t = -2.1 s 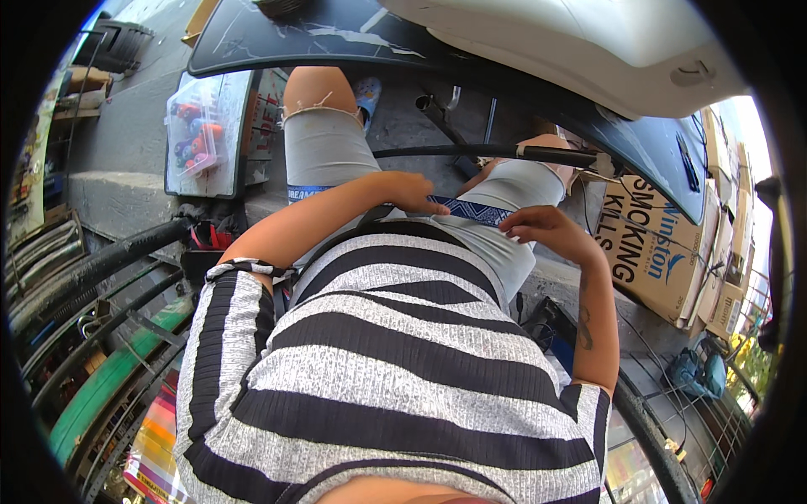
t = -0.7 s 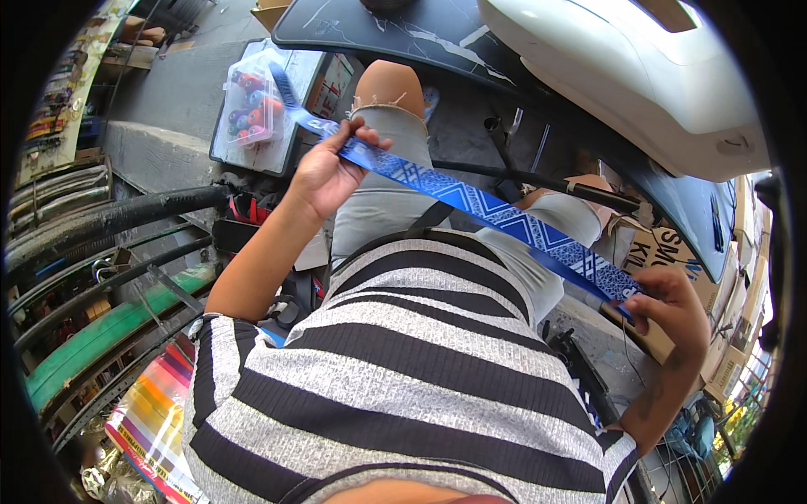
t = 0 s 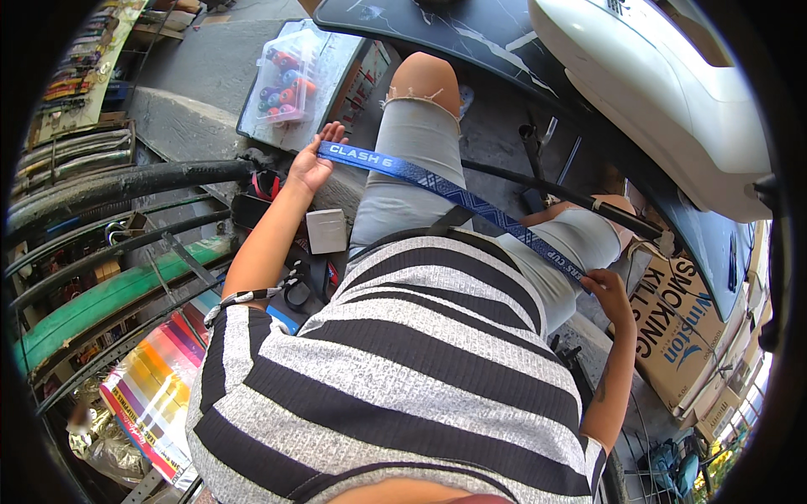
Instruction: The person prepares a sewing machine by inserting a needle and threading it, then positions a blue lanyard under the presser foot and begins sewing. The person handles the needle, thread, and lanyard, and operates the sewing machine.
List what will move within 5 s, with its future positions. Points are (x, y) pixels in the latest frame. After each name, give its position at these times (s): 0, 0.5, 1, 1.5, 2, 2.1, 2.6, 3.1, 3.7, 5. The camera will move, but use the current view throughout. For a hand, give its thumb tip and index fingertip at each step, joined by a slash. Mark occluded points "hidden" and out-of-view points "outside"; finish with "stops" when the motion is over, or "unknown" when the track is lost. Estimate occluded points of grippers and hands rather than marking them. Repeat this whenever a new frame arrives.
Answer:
blue printed lanyard: (464, 199) (491, 215) (552, 249) outside hidden hidden outside (408, 80) (394, 67) (402, 49)
blue printed lanyard: (477, 222) (451, 208) (481, 206) stops
left hand: (312, 133)/(330, 125) (334, 156)/(329, 166) (545, 256)/(549, 245) unknown
right hand: (583, 282)/(586, 281) (586, 279)/(590, 272) (634, 310)/(636, 295) (604, 246)/(603, 227) (550, 111)/(546, 113) (540, 108)/(538, 110) (496, 83)/(490, 74) (365, 23)/outside (456, 129)/(446, 111) (460, 105)/(460, 104)

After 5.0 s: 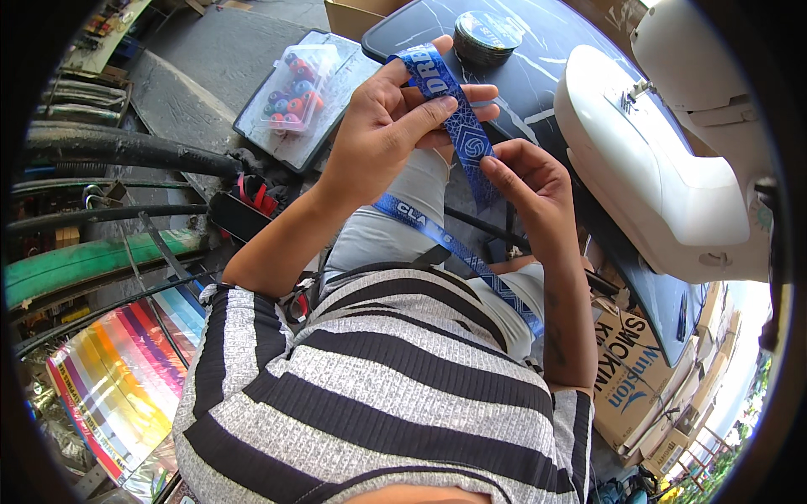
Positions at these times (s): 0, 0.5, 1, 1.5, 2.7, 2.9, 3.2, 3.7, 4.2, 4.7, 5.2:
blue printed lanyard: (451, 103) (452, 105) (445, 107) (443, 100) (430, 113) (427, 107) (439, 117) (448, 115) (444, 115) (416, 106) (302, 88)
left hand: (450, 98)/(456, 43) (447, 95)/(451, 45) (435, 90)/(442, 45) (432, 85)/(437, 48) (417, 90)/(426, 61) (417, 87)/(426, 53) (440, 109)/(444, 54) (449, 111)/(456, 53) (441, 111)/(449, 53) (412, 75)/(419, 38) (251, 37)/(265, 28)
right hand: (483, 164)/(480, 162) (478, 164)/(477, 161) (473, 161)/(469, 157) (492, 144)/(458, 145) (465, 136)/(435, 139) (463, 144)/(442, 150) (465, 181)/(461, 185) (473, 183)/(471, 194) (466, 183)/(467, 193) (452, 201)/(454, 204) (451, 251)/(456, 254)

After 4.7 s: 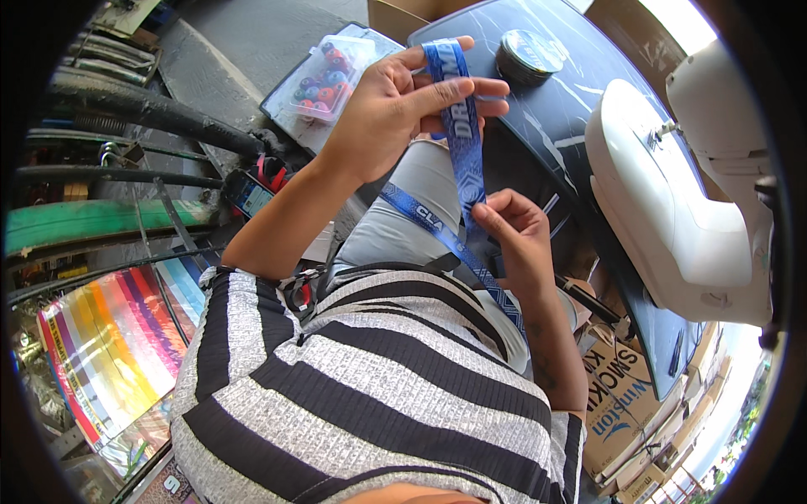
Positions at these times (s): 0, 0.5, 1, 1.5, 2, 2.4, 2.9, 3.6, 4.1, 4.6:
blue printed lanyard: (456, 113) (343, 77) (347, 87) (353, 88) (362, 86) (354, 90) stops
left hand: (460, 83)/(469, 48) (301, 17)/(316, 11) (308, 29)/(313, 15) (314, 29)/(317, 9) unknown
right hand: (477, 211)/(478, 215) (465, 260)/(469, 264) (463, 261)/(468, 264) (463, 266)/(469, 268) (463, 267)/(469, 269) (462, 271)/(467, 272) stops

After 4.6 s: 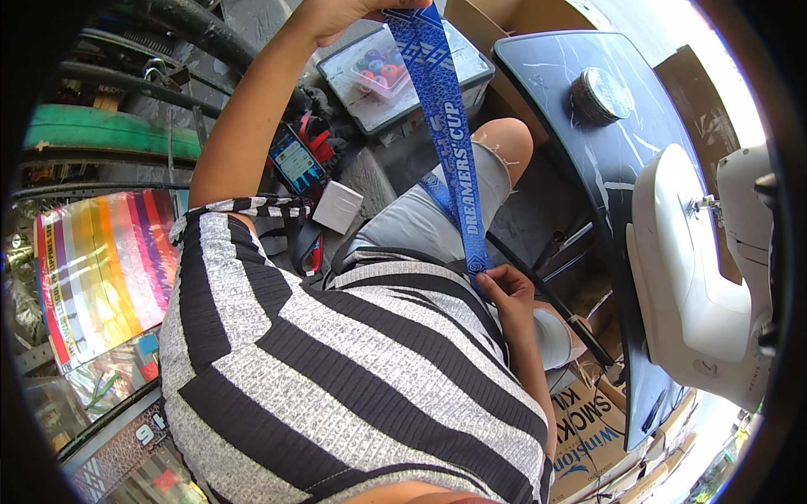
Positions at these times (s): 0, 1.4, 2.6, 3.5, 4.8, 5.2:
blue printed lanyard: (434, 73) (457, 71) (444, 63) (439, 60) (454, 86) (535, 183)
left hand: (419, 2)/outside (437, 31)/outside (454, 17)/outside (450, 7)/outside (426, 4)/outside (507, 249)/(542, 243)
right hand: (479, 277)/(482, 281) (475, 273)/(477, 276) (472, 273)/(474, 275) (474, 271)/(476, 274) (506, 257)/(504, 259) (552, 246)/(537, 247)

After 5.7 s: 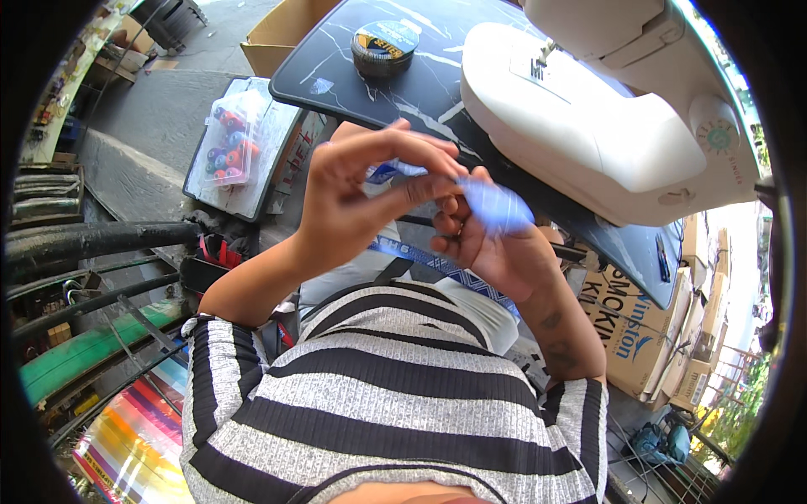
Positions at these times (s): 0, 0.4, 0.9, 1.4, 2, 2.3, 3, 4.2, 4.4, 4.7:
blue printed lanyard: (410, 170) (506, 162) (508, 157) (290, 136) (354, 127) (478, 170) (527, 217) (528, 226) stops
round acrylic medal with white back: (386, 40) (386, 40) (386, 40) (369, 37) (429, 89) (584, 183) (575, 215) stops
left hand: (437, 191)/(443, 178) (492, 159)/(488, 155) (492, 151)/(514, 164) (250, 109)/(291, 124) (338, 112)/(364, 135) (470, 168)/(466, 188) (521, 217)/(515, 223) (532, 226)/(521, 235) (541, 220)/(530, 241) (546, 225)/(535, 236)
right hand: (483, 175)/(453, 191) (539, 164)/(548, 147) (525, 148)/(540, 145) (354, 62)/(378, 20) (442, 107)/(444, 60) (623, 180)/(591, 151) (603, 205)/(562, 159) (605, 226)/(576, 158) stops

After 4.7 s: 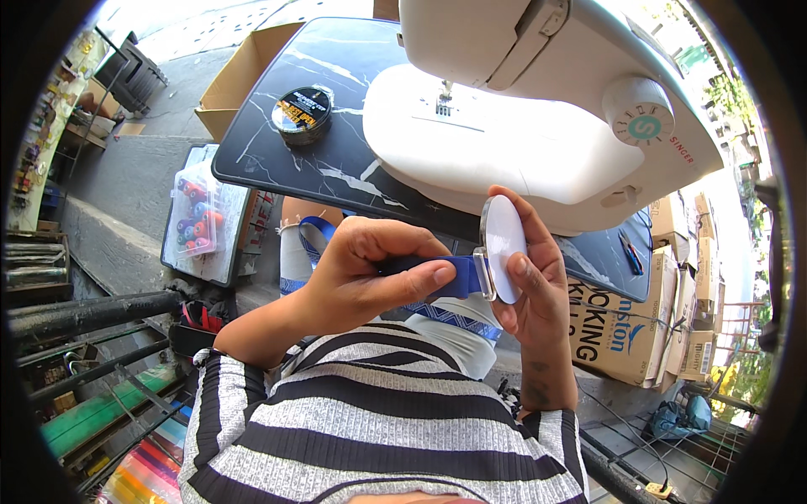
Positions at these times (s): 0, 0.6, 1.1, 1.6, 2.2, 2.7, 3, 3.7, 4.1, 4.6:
blue printed lanyard: (439, 277) (439, 277) (435, 276) (429, 266) (364, 236) (344, 221) (355, 222) (357, 234) (362, 234) (368, 233)
round acrylic medal with white back: (503, 248) (482, 248) (473, 239) (459, 228) (383, 219) (349, 189) (348, 192) (345, 201) (350, 199) (353, 199)
left hand: (448, 274)/(448, 283) (448, 270)/(454, 277) (443, 272)/(442, 281) (428, 257)/(427, 269) (353, 218)/(373, 229) (340, 208)/(360, 212) (350, 218)/(368, 220) (360, 226)/(372, 234) (364, 229)/(375, 234) (367, 229)/(381, 231)
right hand: (516, 255)/(490, 190) (501, 254)/(475, 192) (489, 257)/(466, 192) (463, 249)/(476, 189) (385, 246)/(389, 209) (370, 222)/(362, 194) (370, 220)/(373, 206) (372, 216)/(378, 205) (382, 217)/(383, 206) (389, 216)/(393, 204)

